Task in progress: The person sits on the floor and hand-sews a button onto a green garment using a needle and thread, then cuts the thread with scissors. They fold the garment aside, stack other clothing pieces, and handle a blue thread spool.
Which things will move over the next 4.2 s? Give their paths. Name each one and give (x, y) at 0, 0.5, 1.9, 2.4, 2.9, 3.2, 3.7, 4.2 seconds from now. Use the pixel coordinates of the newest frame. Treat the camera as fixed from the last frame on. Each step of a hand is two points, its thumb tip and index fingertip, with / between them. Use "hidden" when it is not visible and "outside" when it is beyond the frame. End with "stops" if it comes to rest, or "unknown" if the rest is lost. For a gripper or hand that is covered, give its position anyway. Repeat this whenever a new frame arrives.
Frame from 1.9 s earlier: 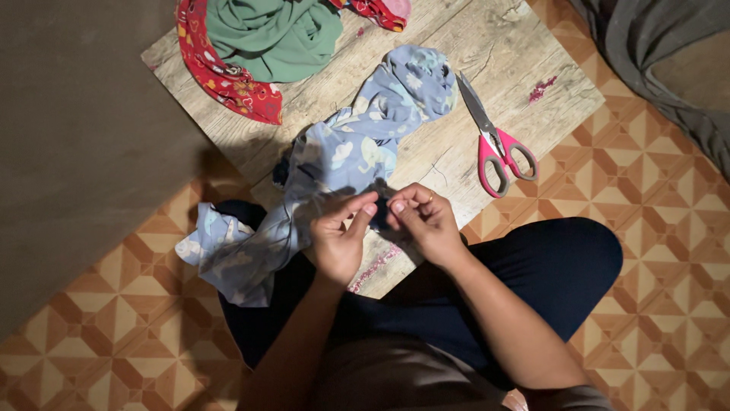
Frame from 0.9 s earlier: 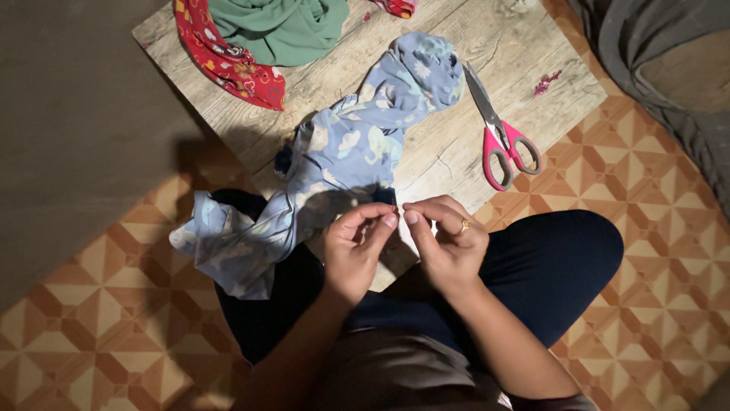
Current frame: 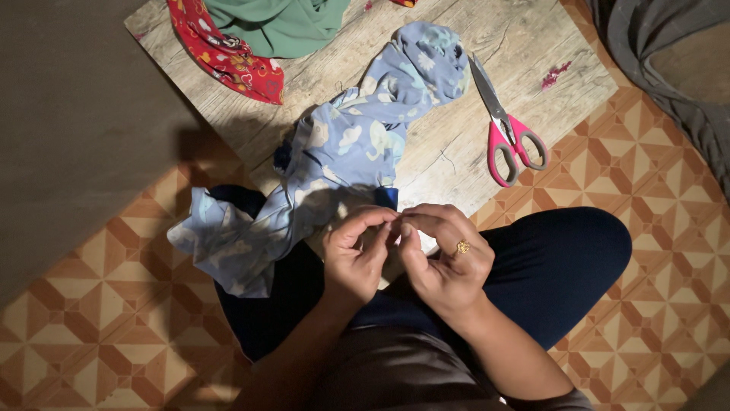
sewing needle with thread: (400, 217) (399, 216) (403, 211) (382, 192) (366, 186) (369, 183) (400, 166) (417, 144)
left hand: (390, 224)/(397, 217) (389, 224)/(394, 215) (396, 213)/(397, 202) (377, 186)/(377, 180) (344, 206)/(354, 193) (297, 181)/(305, 181) (280, 192)/(281, 190) (263, 214)/(266, 218)
right hand: (404, 222)/(410, 220) (403, 222)/(408, 219) (405, 219)/(404, 216) (389, 199)/(389, 194) (367, 191)/(371, 185) (378, 188)/(370, 182) (414, 181)/(406, 168) (433, 147)/(426, 139)

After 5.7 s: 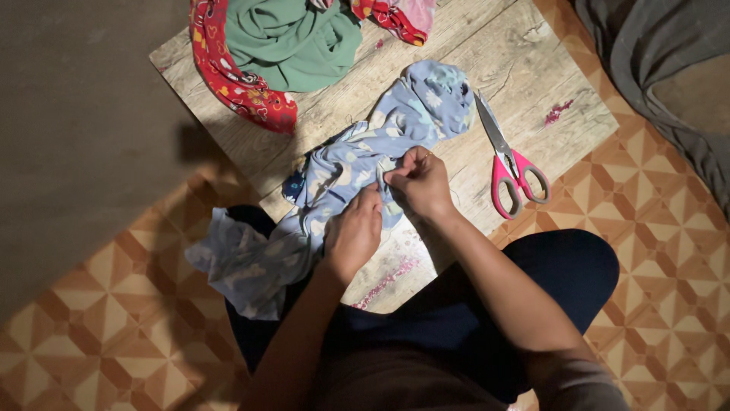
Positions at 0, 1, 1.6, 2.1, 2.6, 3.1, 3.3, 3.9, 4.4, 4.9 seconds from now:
blue thread spool: (369, 237) (369, 237) (388, 289) (428, 315) (445, 318) (438, 340) (433, 342) (427, 346) (428, 347) (435, 352)
left hand: (379, 208)/(376, 199) (326, 223)/(325, 211) (332, 287)/(333, 288) (362, 322)/(361, 319) (385, 337)/(384, 333) (410, 341)/(409, 339) (411, 341)/(413, 335) (408, 345)/(408, 342) (373, 197)/(387, 187) (375, 191)/(384, 184)
right hand: (389, 178)/(406, 170) (359, 261)/(371, 259) (390, 292)/(392, 293) (420, 328)/(425, 302) (438, 330)/(440, 299) (432, 307)/(420, 309) (424, 311)/(409, 305) (418, 315)/(413, 314) (417, 316)/(414, 318) (421, 323)/(416, 322)

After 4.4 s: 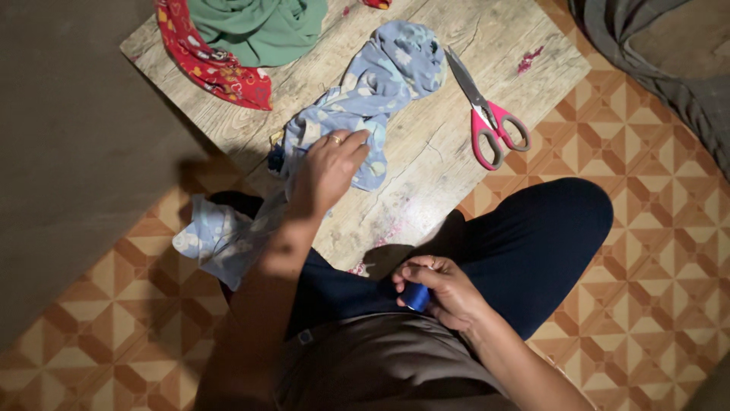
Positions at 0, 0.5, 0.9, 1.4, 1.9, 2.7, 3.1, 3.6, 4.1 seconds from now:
blue thread spool: (415, 296) (423, 301) (421, 301) (426, 301) (456, 296) (466, 258) (454, 273) (447, 276) (490, 285)
left hand: (351, 160)/(365, 148) (352, 154)/(362, 146) (359, 188)/(357, 194) (400, 241)/(407, 242) (394, 253)/(402, 254) (407, 290)/(415, 291) (414, 270)/(427, 263) (407, 251)/(417, 247) (399, 259)/(410, 256)
right hand: (405, 272)/(403, 274) (410, 278)/(405, 279) (410, 277)/(405, 279) (419, 286)/(408, 277) (451, 286)/(457, 259) (465, 253)/(463, 232) (459, 262)/(449, 241) (462, 286)/(454, 255) (483, 303)/(495, 281)

